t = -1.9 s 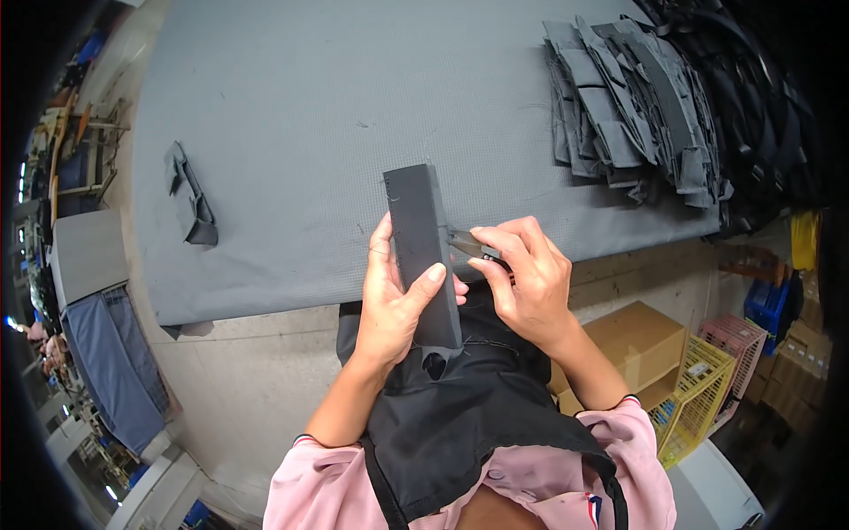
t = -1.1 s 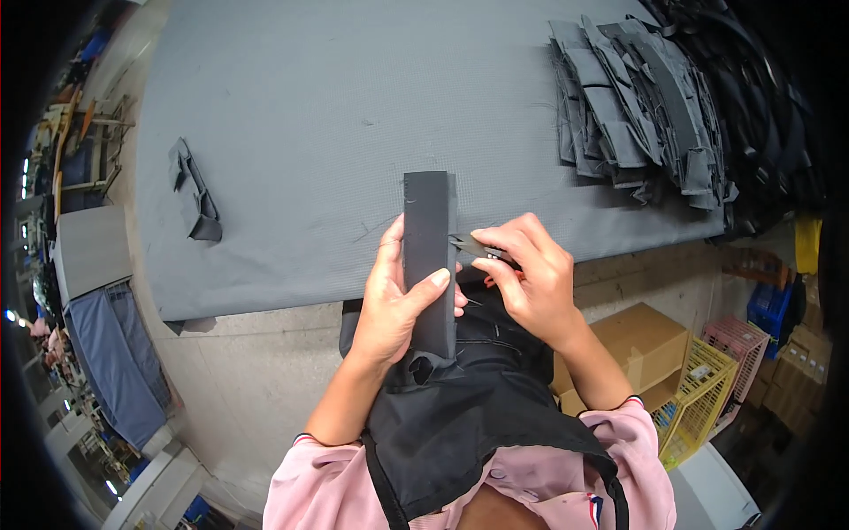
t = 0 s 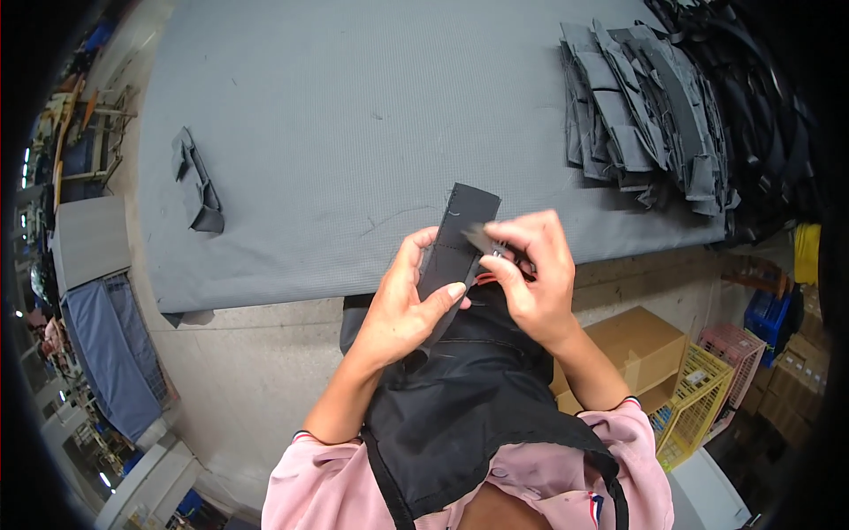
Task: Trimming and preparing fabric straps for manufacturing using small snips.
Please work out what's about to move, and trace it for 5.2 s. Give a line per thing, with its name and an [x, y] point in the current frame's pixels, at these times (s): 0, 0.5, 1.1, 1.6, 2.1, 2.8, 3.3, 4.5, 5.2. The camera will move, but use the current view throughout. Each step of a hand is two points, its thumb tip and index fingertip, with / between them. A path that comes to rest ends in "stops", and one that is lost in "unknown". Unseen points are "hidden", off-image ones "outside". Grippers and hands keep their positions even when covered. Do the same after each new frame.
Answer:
gray fabric strap: [448, 268] [458, 290] [450, 295] [447, 298] [449, 254] [433, 265] [432, 242] [450, 237] [443, 274]
thread snips with orange cord: [494, 248] [526, 231] [497, 231] [505, 226] [517, 210] [491, 252] [526, 252] [495, 219] [502, 258]
left hand: [462, 283]/[445, 238] [466, 251]/[480, 233] [461, 237]/[466, 205] [459, 247]/[461, 213] [473, 274]/[466, 227] [452, 278]/[461, 234] [446, 255]/[446, 213] [476, 256]/[435, 186] [457, 260]/[455, 237]
right hand: [487, 256]/[496, 231] [490, 225]/[500, 202] [498, 239]/[502, 211] [500, 231]/[505, 212] [488, 227]/[494, 234] [484, 255]/[489, 242] [512, 256]/[527, 233] [475, 223]/[480, 201] [498, 258]/[504, 236]

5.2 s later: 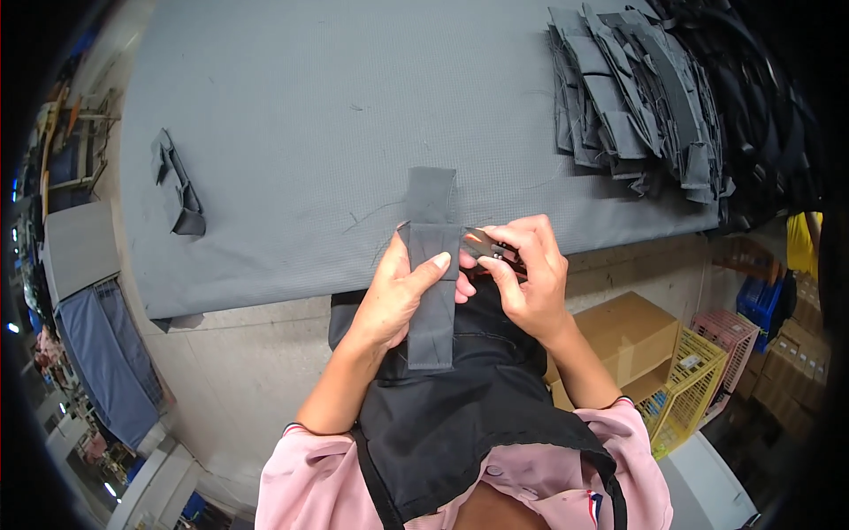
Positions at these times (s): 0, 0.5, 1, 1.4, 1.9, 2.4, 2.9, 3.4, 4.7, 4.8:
gray fabric strap: [432, 268] [436, 271] [442, 275] [446, 280] [449, 282] [448, 284] [445, 273] [434, 264] [431, 237] [432, 237]
thread snips with orange cord: [494, 250] [484, 250] [474, 248] [468, 256] [469, 254] [465, 254] [486, 256] [472, 270] [511, 265] [493, 271]
left hand: [446, 254]/[444, 229] [457, 266]/[455, 231] [431, 249]/[464, 248] [426, 249]/[466, 250] [431, 250]/[470, 255] [429, 252]/[469, 260] [433, 254]/[464, 261] [452, 265]/[444, 244] [437, 245]/[428, 203] [438, 245]/[430, 204]
right hand: [489, 251]/[495, 227] [493, 254]/[488, 234] [477, 256]/[473, 231] [477, 265]/[474, 237] [475, 264]/[472, 238] [475, 266]/[471, 241] [461, 260]/[478, 252] [457, 263]/[441, 253] [498, 268]/[509, 241] [488, 279]/[498, 254]

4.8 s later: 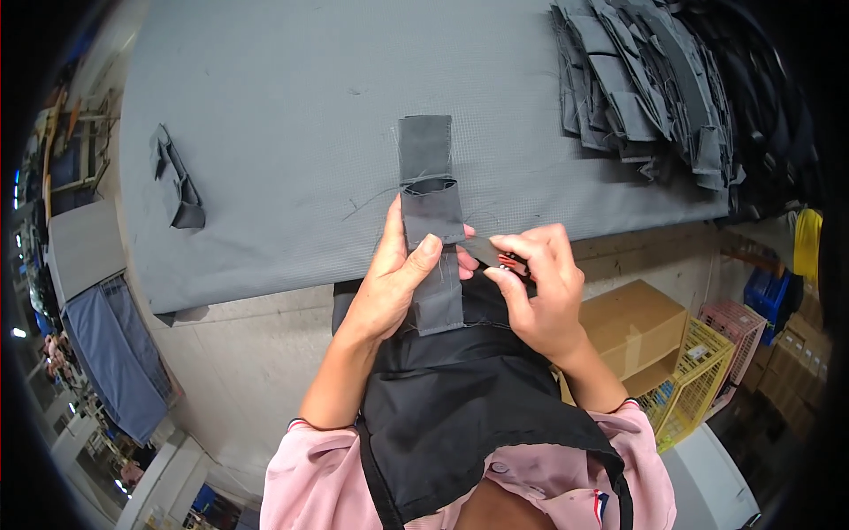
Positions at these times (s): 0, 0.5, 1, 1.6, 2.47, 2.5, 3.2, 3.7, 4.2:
gray fabric strap: [432, 223] [432, 223] [441, 239] [442, 262] [444, 246] [444, 246] [449, 245] [458, 249] [458, 249]
thread snips with orange cord: [497, 257] [475, 250] [481, 255] [460, 270] [504, 229] [503, 228] [504, 227] [470, 221] [476, 224]
left hand: [438, 230]/[431, 189] [438, 230]/[432, 192] [449, 248]/[452, 219] [451, 283]/[449, 227] [450, 258]/[453, 225] [450, 258]/[453, 226] [455, 261]/[457, 222] [464, 272]/[462, 221] [468, 272]/[447, 215]
right hand: [492, 265]/[502, 239] [474, 260]/[480, 233] [482, 257]/[485, 237] [481, 275]/[462, 252] [508, 234]/[512, 212] [506, 234]/[510, 213] [501, 233]/[505, 209] [491, 237]/[485, 210] [488, 239]/[487, 215]

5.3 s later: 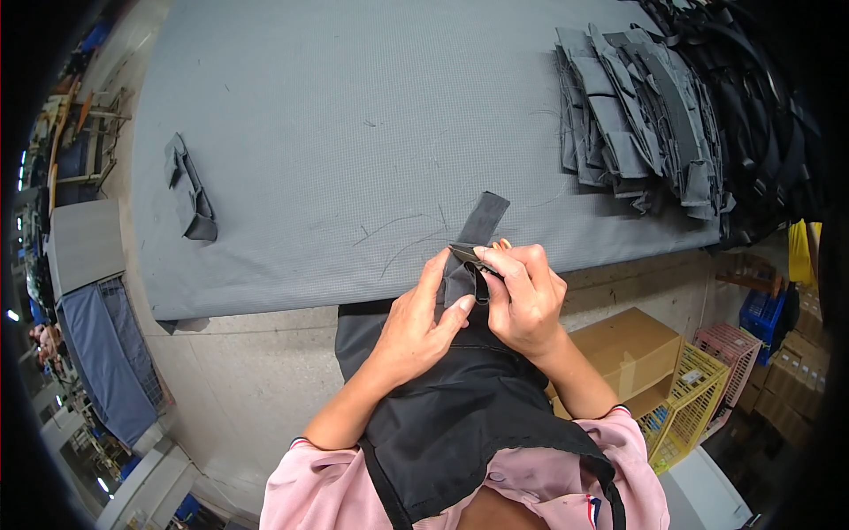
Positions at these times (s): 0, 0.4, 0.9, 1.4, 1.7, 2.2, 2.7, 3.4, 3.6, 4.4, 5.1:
gray fabric strap: [462, 278] [453, 268] [398, 206] [406, 205] [407, 201] [426, 211] [425, 212] [410, 212] stops
thread snips with orange cord: [479, 262] [479, 239] [479, 296] [472, 300] [459, 309] [441, 308] [465, 341] [485, 295] [484, 275] [490, 291] [463, 294]
left hand: [470, 300]/[450, 246] [464, 283]/[460, 242] [376, 179]/[395, 169] [395, 174]/[411, 167] [397, 171]/[406, 162] [422, 185]/[425, 172] [416, 187]/[427, 179] [403, 175]/[398, 157] [405, 179]/[403, 162] [393, 190]/[400, 183] [403, 201]/[401, 175]
right hand: [483, 267]/[487, 248] [482, 248]/[481, 232] [473, 304]/[477, 283] [473, 305]/[478, 289] [463, 315]/[468, 298] [454, 317]/[450, 298] [468, 346]/[464, 324] [466, 310]/[475, 277] [482, 284]/[487, 259] [463, 302]/[472, 275] [463, 300]/[473, 271]

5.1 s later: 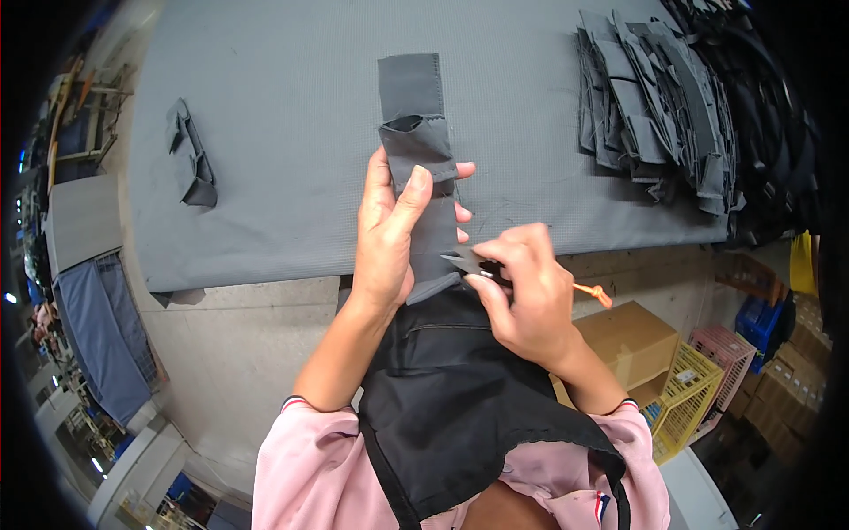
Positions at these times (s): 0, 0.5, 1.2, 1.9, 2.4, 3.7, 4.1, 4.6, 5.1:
gray fabric strap: [427, 183] [432, 192] [408, 195] [410, 197] [456, 225] [439, 251] [440, 252] [445, 257] [429, 210]
thread snips with orange cord: [479, 268] [451, 267] [520, 266] [491, 283] [496, 223] [501, 244] [503, 248] [484, 242] [516, 252]
left hand: [424, 162]/[420, 138] [424, 167]/[430, 149] [379, 161]/[409, 161] [382, 166]/[413, 161] [458, 254]/[417, 172] [458, 253]/[434, 232] [455, 256]/[428, 245] [467, 270]/[433, 256] [425, 153]/[409, 191]
right hand: [477, 274]/[491, 243] [465, 276]/[466, 259] [493, 273]/[508, 243] [474, 301]/[480, 278] [485, 218]/[487, 199] [490, 251]/[502, 229] [495, 255]/[503, 237] [484, 249]/[486, 231] [493, 266]/[510, 229]

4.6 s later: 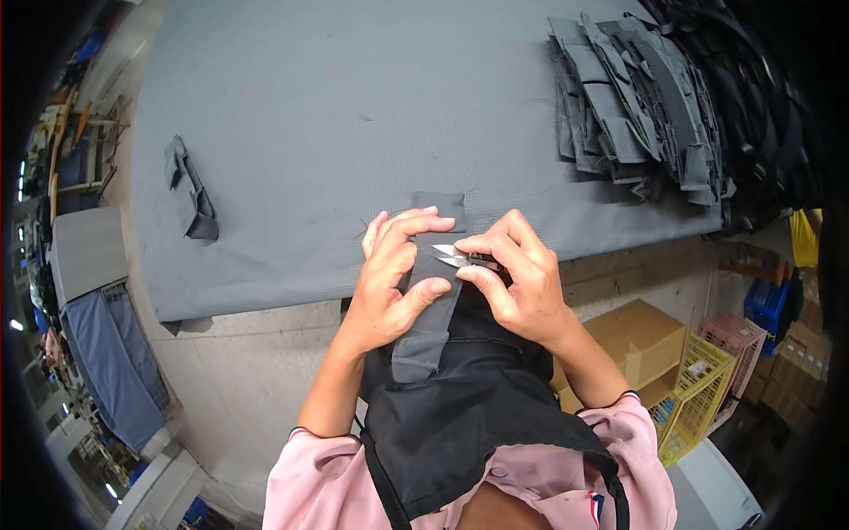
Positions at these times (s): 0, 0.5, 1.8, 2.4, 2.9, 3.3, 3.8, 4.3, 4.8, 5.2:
gray fabric strap: [431, 276] [414, 232] [440, 239] [442, 235] [445, 238] [452, 245] stops
thread snips with orange cord: [467, 258] [499, 266] [481, 237] [470, 243] [495, 244] [498, 242] [527, 256] [501, 264] [489, 271] [477, 271]
left hand: [453, 287]/[421, 275] [405, 179]/[395, 215] [446, 245]/[435, 246] [449, 248]/[440, 241] [451, 245]/[438, 245] [439, 236]/[439, 258] [446, 217]/[418, 246] [447, 220]/[415, 247] [448, 218]/[421, 250] [448, 220]/[437, 248]
right hand: [469, 265]/[468, 248] [479, 280]/[491, 243] [480, 243]/[485, 222] [471, 249]/[474, 225] [485, 246]/[490, 223] [466, 241]/[475, 218] [504, 255]/[517, 234] [500, 271]/[500, 250] [491, 276]/[497, 263] [476, 280]/[484, 261]

